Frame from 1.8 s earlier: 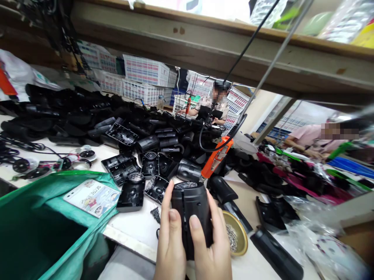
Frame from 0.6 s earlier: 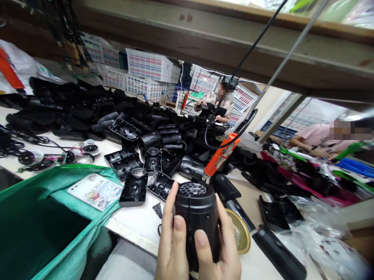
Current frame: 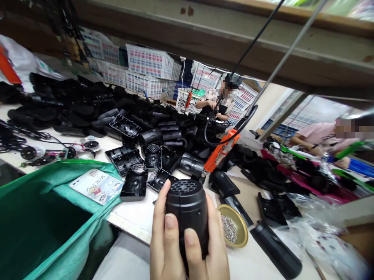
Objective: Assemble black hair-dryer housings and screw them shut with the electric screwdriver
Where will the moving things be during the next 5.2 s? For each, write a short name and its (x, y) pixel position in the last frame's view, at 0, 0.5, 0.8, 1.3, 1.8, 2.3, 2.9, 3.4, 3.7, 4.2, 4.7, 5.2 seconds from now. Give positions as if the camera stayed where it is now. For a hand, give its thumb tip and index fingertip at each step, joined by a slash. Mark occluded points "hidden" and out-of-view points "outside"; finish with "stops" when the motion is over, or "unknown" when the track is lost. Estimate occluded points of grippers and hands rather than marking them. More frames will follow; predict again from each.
black hair-dryer housing with cord: (186, 215) (191, 207) (178, 198) (180, 208) (200, 241) (192, 230) (187, 226) (205, 218) (207, 223) (202, 218) (194, 211) (193, 229)
left hand: (170, 208)/(162, 184) (208, 218)/(170, 174) (176, 189)/(178, 184) (182, 201)/(175, 181) (181, 219)/(189, 203) (187, 200)/(188, 208) (179, 195)/(187, 196) (209, 212)/(190, 184) (197, 206)/(196, 187) (204, 215)/(188, 182) (197, 218)/(186, 188) (185, 209)/(188, 209)
right hand: (188, 226)/(201, 193) (202, 224)/(214, 189) (195, 230)/(201, 205) (217, 212)/(201, 208) (230, 242)/(215, 218) (216, 225)/(205, 214) (217, 218)/(206, 212) (227, 212)/(221, 196) (224, 210)/(220, 193) (227, 211)/(217, 187) unknown

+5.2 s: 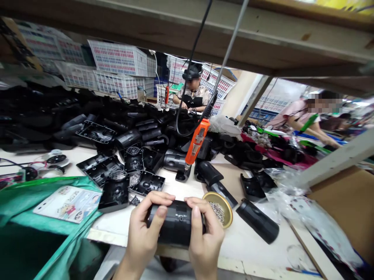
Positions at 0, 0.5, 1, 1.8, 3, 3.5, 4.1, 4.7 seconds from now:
black hair-dryer housing with cord: (175, 223) (176, 217) (180, 210) (176, 215) (177, 218) (180, 217) (180, 212) (179, 218)
left hand: (164, 206)/(170, 205) (179, 203)/(181, 187) (179, 202)/(184, 188) (176, 196)/(170, 206) (173, 208)/(169, 203) (181, 211)/(186, 201) (179, 229)/(183, 232) (176, 221)/(177, 223)
right hand: (196, 207)/(188, 207) (194, 191)/(184, 204) (214, 202)/(212, 204) (203, 202)/(199, 205) (212, 201)/(211, 207) (206, 202)/(204, 209) (181, 221)/(185, 232) (190, 193)/(192, 201)

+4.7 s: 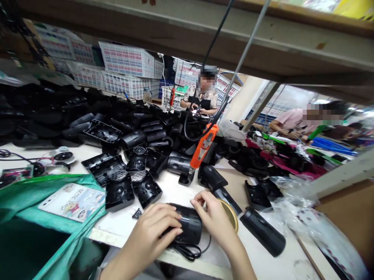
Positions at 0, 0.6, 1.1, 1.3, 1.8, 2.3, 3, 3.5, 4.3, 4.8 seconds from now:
left hand: (178, 227)/(180, 229) (178, 233)/(181, 235) (177, 226)/(179, 231) (172, 221)/(173, 225) (166, 214)/(169, 212) (164, 215)/(170, 208) (174, 213)/(167, 191) (180, 233)/(175, 205) stops
right hand: (194, 199)/(195, 207) (192, 205)/(195, 216) (196, 213)/(194, 218) (189, 223)/(193, 219) (189, 216)/(196, 220) (190, 215)/(195, 220) (214, 208)/(213, 212) (217, 210)/(214, 216) (222, 201)/(218, 205) (184, 195)/(189, 196)

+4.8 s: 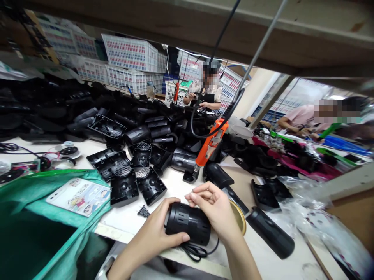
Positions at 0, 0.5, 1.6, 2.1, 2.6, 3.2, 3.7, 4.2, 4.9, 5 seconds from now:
black hair-dryer housing with cord: (188, 224) (185, 223) (189, 224) (189, 221) (186, 219) (186, 219) (179, 218) (185, 210) (181, 206) (181, 206)
orange electric screwdriver: (212, 143) (212, 143) (217, 148) (259, 181) (244, 209) (229, 176) (210, 198) (284, 190) (235, 198) (235, 199)
left hand: (185, 234)/(180, 202) (187, 234)/(182, 202) (189, 220)/(182, 205) (188, 218)/(181, 208) (186, 220)/(180, 206) (188, 220)/(182, 207) (183, 223)/(180, 212) (183, 207)/(178, 202) (179, 201)/(173, 201) (179, 201)/(173, 200)
right hand: (189, 193)/(194, 195) (184, 200)/(178, 204) (204, 156)/(208, 152) (219, 181)/(221, 178) (203, 197)/(203, 197) (192, 181)/(195, 177) (175, 197)/(181, 195) (217, 186)/(219, 180) (205, 192)/(208, 192) (205, 192)/(208, 192)

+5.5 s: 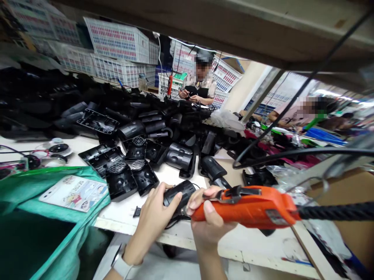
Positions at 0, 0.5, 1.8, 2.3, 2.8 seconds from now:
black hair-dryer housing with cord: (179, 198) (178, 196) (153, 202) (136, 207) (157, 229)
orange electric screwdriver: (248, 208) (211, 206) (238, 164) (229, 157) (213, 136)
left hand: (177, 192)/(172, 192) (175, 195)/(173, 192) (153, 204)/(144, 191) (126, 195)/(134, 196) (154, 248)/(143, 196)
right hand: (204, 197)/(207, 194) (178, 203)/(182, 202) (221, 169)/(214, 162) (215, 163)/(225, 158) (186, 195)/(173, 182)

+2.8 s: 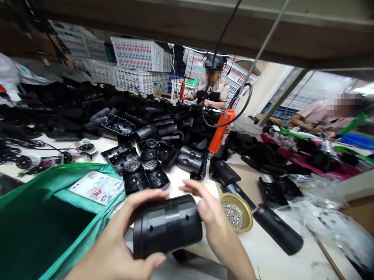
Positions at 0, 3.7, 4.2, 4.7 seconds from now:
black hair-dryer housing with cord: (168, 226) hidden (128, 180) (181, 214)

